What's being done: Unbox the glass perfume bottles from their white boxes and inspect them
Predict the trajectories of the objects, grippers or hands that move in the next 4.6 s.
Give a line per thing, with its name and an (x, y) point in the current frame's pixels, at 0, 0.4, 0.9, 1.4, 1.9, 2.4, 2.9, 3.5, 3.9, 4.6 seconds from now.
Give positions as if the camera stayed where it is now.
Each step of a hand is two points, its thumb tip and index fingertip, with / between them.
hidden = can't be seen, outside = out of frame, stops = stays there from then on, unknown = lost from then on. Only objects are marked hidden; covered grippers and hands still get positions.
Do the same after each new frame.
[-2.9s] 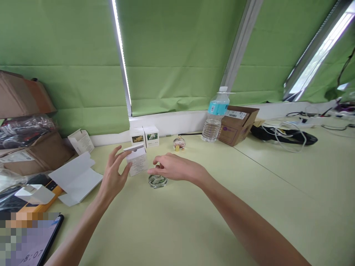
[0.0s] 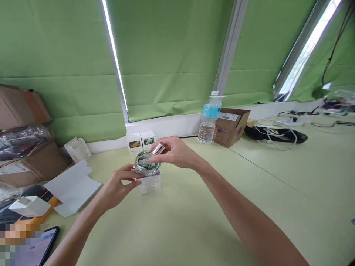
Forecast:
left hand: (141, 180)/(147, 176) (140, 179)/(144, 177) (140, 178)/(142, 166) (140, 177)/(143, 166) (139, 178)/(143, 165) (140, 177)/(143, 164) (140, 178)/(144, 164) (139, 178)/(143, 163) (141, 176)/(148, 169) (139, 169)/(134, 161)
right hand: (150, 163)/(151, 155) (150, 165)/(150, 156) (149, 169)/(146, 158) (148, 168)/(143, 166) (147, 167)/(142, 167) (142, 168)/(156, 180) (145, 173)/(148, 178) (144, 170)/(144, 178) (144, 168)/(140, 173) (157, 162)/(152, 155)

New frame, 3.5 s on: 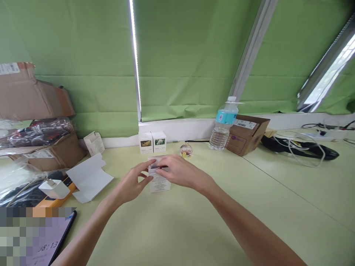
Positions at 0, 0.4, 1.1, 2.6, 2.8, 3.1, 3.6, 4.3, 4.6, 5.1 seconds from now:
left hand: (152, 176)/(157, 162) (154, 174)/(161, 168) (153, 167)/(148, 159) (155, 172)/(158, 168) (155, 172)/(157, 168) (154, 173)/(157, 168) (152, 176)/(157, 169) (152, 176)/(158, 169) (152, 176)/(158, 169) (153, 179)/(157, 170)
right hand: (159, 169)/(157, 176) (159, 167)/(155, 171) (171, 163)/(165, 155) (165, 170)/(174, 177) (165, 169)/(175, 177) (166, 168)/(180, 173) (165, 169)/(181, 168) (165, 171)/(172, 173) stops

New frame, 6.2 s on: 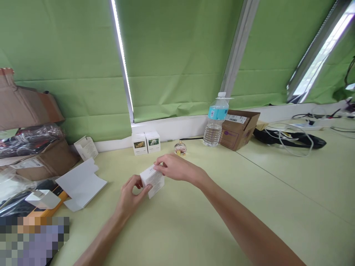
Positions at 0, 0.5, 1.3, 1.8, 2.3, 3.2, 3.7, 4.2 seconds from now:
white perfume box with flower picture: (153, 180) (155, 179) (147, 172) (148, 171) (146, 169) (144, 164) (143, 163) (138, 165)
left hand: (149, 185)/(147, 184) (151, 187)/(145, 171) (146, 183)/(145, 176) (142, 177)/(145, 173) (140, 176)/(142, 171) (128, 172)/(133, 174) (130, 172)/(134, 174) (132, 173)/(135, 176)
right hand: (156, 167)/(159, 174) (160, 181)/(149, 166) (150, 181)/(153, 184) (146, 189)/(145, 187) (145, 190)/(141, 185) (141, 185)/(140, 183) (141, 178)/(141, 179) (145, 173)/(137, 164)

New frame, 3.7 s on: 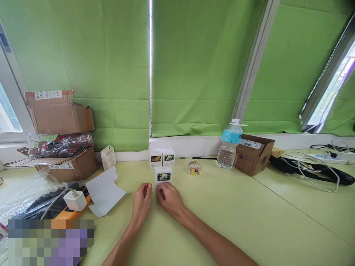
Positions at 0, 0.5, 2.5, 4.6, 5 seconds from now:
white perfume box with flower picture: (164, 177) (162, 178) (157, 162) stops
open white perfume box with printed text: (108, 158) (108, 158) (103, 153) (170, 162) (162, 185)
left hand: (153, 184)/(153, 187) (153, 185)/(154, 189) (150, 181)/(153, 186) (164, 197)/(163, 194) (164, 198)/(159, 185)
right hand: (159, 192)/(159, 193) (165, 187)/(158, 178) (98, 153)/(99, 155) (168, 182)/(164, 166) (159, 186)/(159, 190)

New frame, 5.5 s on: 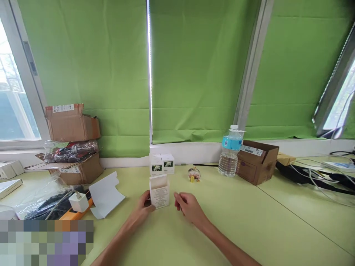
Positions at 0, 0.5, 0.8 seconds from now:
left hand: (156, 207)/(159, 194) (129, 179)/(130, 172) (111, 183)/(114, 183)
right hand: (175, 191)/(177, 206) (176, 200)/(176, 214) (176, 201)/(176, 215)

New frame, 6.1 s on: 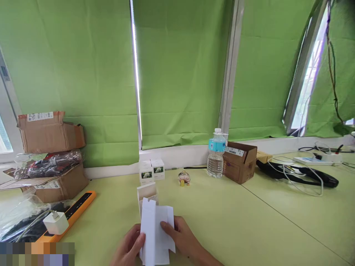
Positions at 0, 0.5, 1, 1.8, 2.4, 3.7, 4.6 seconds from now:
open white perfume box with printed text: (148, 194) (148, 194) (148, 194) (143, 202) (157, 230) stops
white folded cardboard insert: (156, 233) (150, 222) (154, 228) (160, 215) (171, 197) (165, 192) (153, 205)
left hand: (144, 235)/(149, 231) (143, 227)/(147, 224) (146, 233)/(149, 227) (145, 217)/(145, 207) (151, 241)/(155, 225) (151, 244)/(154, 226) (153, 243)/(157, 227)
right hand: (163, 223)/(159, 224) (165, 215)/(157, 230) (160, 231)/(156, 227) (164, 216)/(162, 214) (177, 197)/(176, 198) (168, 193)/(170, 192) (156, 208)/(166, 209)

